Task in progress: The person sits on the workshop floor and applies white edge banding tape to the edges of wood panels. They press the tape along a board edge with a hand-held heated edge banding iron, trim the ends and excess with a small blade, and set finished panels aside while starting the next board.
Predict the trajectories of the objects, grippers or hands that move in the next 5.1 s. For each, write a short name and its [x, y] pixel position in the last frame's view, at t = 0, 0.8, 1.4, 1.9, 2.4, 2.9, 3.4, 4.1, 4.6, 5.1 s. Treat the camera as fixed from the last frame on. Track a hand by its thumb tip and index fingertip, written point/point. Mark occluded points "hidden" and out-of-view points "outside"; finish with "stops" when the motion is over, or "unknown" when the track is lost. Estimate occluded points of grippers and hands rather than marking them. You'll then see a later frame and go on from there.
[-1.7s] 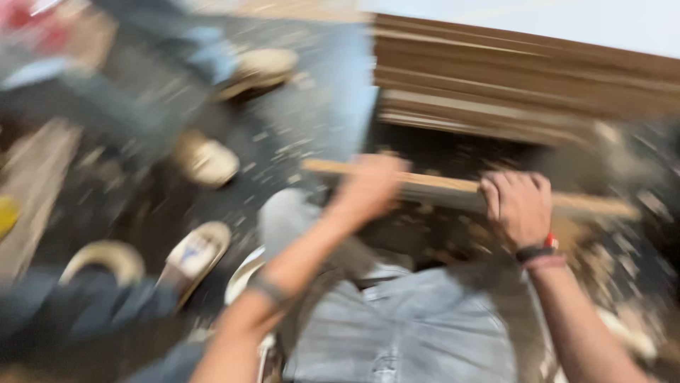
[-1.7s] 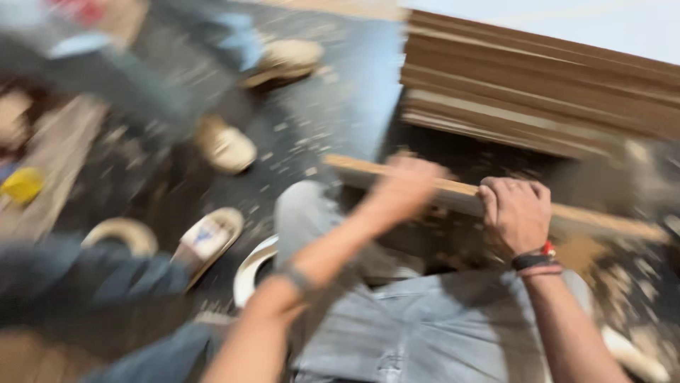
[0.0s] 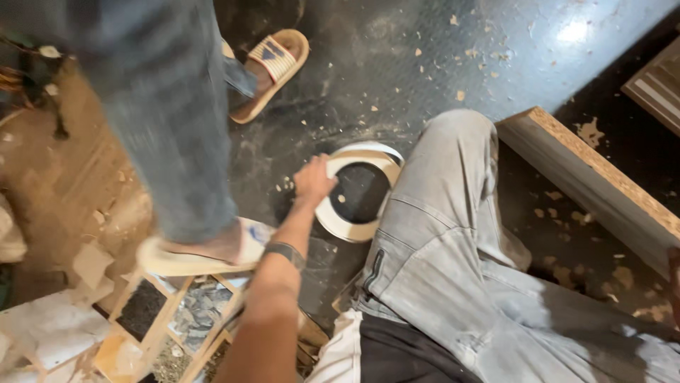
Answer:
particleboard panel: [606, 197] [587, 215] [580, 214] [587, 229] [641, 269] [670, 293] [660, 282] [639, 264] [639, 270] [643, 272]
loose roll of white edge banding tape: [359, 193] [345, 170] [311, 159] [314, 162] [320, 156] [372, 180] stops
left hand: [337, 177]/[326, 155] [278, 150]/[271, 136] [238, 190]/[241, 173] [397, 148]/[382, 133] [392, 117]/[388, 105] [605, 245]/[640, 237] [584, 230]/[605, 219] [578, 205]/[596, 188] [527, 171]/[535, 154] [520, 173]/[527, 154]
right hand: [646, 266]/[659, 260] [611, 272]/[643, 257] [609, 279]/[628, 266] [615, 295]/[622, 270] [645, 281]/[665, 265] [665, 300]/outside [663, 287]/[679, 261] outside outside outside

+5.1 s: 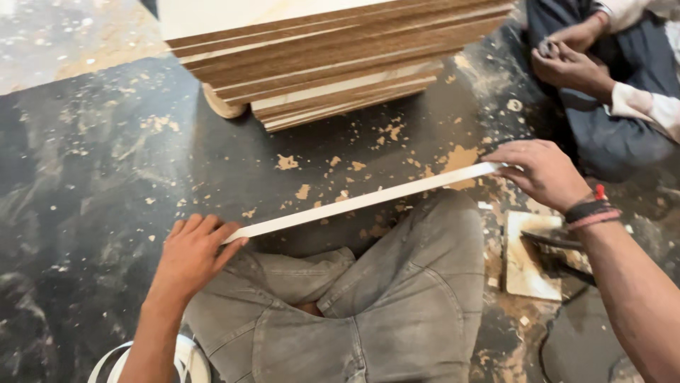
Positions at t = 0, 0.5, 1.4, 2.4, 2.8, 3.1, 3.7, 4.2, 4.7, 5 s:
particleboard panel: [356, 205] [355, 206] [350, 210] [347, 209] [346, 210] [349, 210] [345, 213] [345, 214] [341, 221] [342, 219]
metal iron with black handle: [563, 253] [563, 253] [563, 253] [563, 253] [563, 253] [563, 253] [563, 253] [563, 253] [563, 253] [582, 258]
left hand: [242, 242]/[235, 228] [288, 228]/[289, 197] [421, 194]/[426, 184] [420, 193]/[425, 183] [419, 195]/[424, 182] [421, 197]/[421, 187] [419, 195]/[413, 190] [418, 197]/[416, 189] [418, 198]/[424, 189] [421, 198]/[425, 189]
right hand: [493, 175]/[486, 161] [496, 173]/[486, 159] [498, 173]/[492, 162] [488, 178]/[481, 157] [434, 183]/[427, 172] [442, 184]/[437, 168] [442, 177]/[432, 158] [539, 207]/[527, 202] [578, 292]/[617, 291] [582, 266]/[596, 262]

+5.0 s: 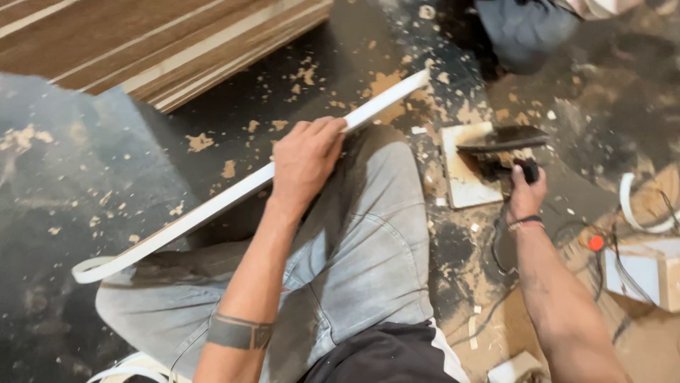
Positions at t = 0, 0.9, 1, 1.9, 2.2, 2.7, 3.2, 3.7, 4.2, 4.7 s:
particleboard panel: [263, 183] [267, 178] [270, 175] [255, 185] [257, 183] [248, 185] [248, 187] [248, 186] [213, 199] [228, 208]
metal iron with black handle: [504, 152] [443, 95] [417, 90] [378, 101] [385, 97] [212, 191] [354, 111] [311, 137] [141, 230] [103, 252]
left hand: [341, 136]/[341, 125] [345, 132]/[343, 125] [346, 133]/[344, 126] [321, 145]/[312, 147] [319, 143]/[311, 146] [236, 191]/[225, 192] [227, 204]/[218, 203] [222, 203]/[215, 203] [136, 242]/[126, 243] [115, 234]/[113, 229]
right hand: [514, 156]/[526, 149] [494, 34]/[502, 57] [451, 18]/[466, 34] [402, 29]/[436, 22] [415, 26]/[443, 22] [231, 131]/[263, 112] [395, 33]/[425, 19] [355, 62]/[384, 46] [137, 176]/[172, 150] [66, 206]/[98, 184]

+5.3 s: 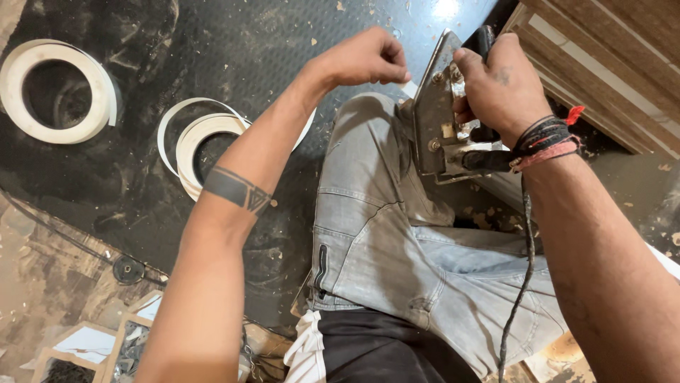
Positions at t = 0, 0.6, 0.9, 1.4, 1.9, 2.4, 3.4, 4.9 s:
particleboard panel: [515, 191] [515, 191] [515, 191] [563, 205] [542, 213] [504, 197] [485, 187] [498, 196]
metal iron with black handle: [452, 112] [453, 115] [452, 117] [610, 224] [636, 362] outside outside [560, 351]
left hand: [409, 80]/[400, 80] [297, 66]/[291, 59] [362, 64]/[372, 42] [412, 112]/[421, 94] [380, 112]/[385, 97] [348, 99]/[349, 86] [335, 93]/[334, 84] [338, 102]/[337, 89]
right hand: [459, 51]/[480, 63] [456, 54]/[479, 63] [455, 66]/[492, 68] [632, 196]/[667, 205] [664, 354]/[669, 358] outside outside outside

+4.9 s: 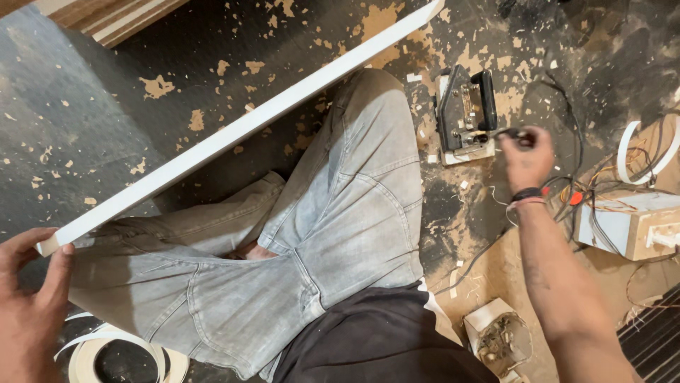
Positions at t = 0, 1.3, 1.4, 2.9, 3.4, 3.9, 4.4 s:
particleboard panel: [250, 128] [229, 139] [232, 136] hidden [243, 127] [260, 115] [282, 100]
right hand: [503, 129]/[523, 125] [461, 220]/[473, 209] [454, 221]/[469, 202] outside [611, 167]/[617, 163] [570, 138]/[571, 131] outside

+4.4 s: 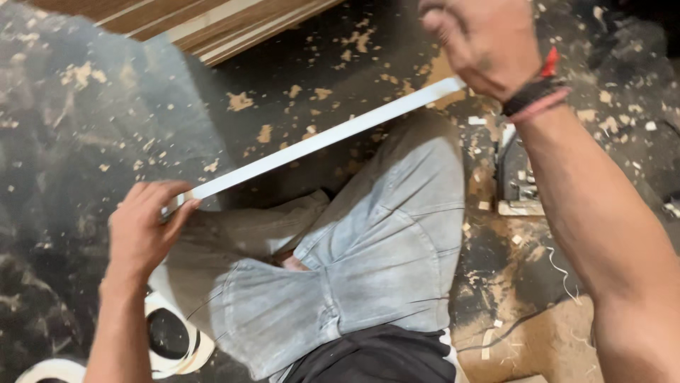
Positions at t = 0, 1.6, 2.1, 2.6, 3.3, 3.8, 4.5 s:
particleboard panel: [335, 135] [321, 140] [329, 126] [296, 144] [334, 139] [321, 146] [333, 139]
left hand: [199, 200]/[188, 186] [213, 193]/[200, 178] [355, 95]/[353, 76] [182, 152]/[187, 151] [319, 113]/[295, 93] [225, 171]/[205, 135] [201, 173]/[199, 171]
right hand: [440, 27]/[442, 29] [255, 150]/[256, 116] [445, 47]/[438, 47] unknown

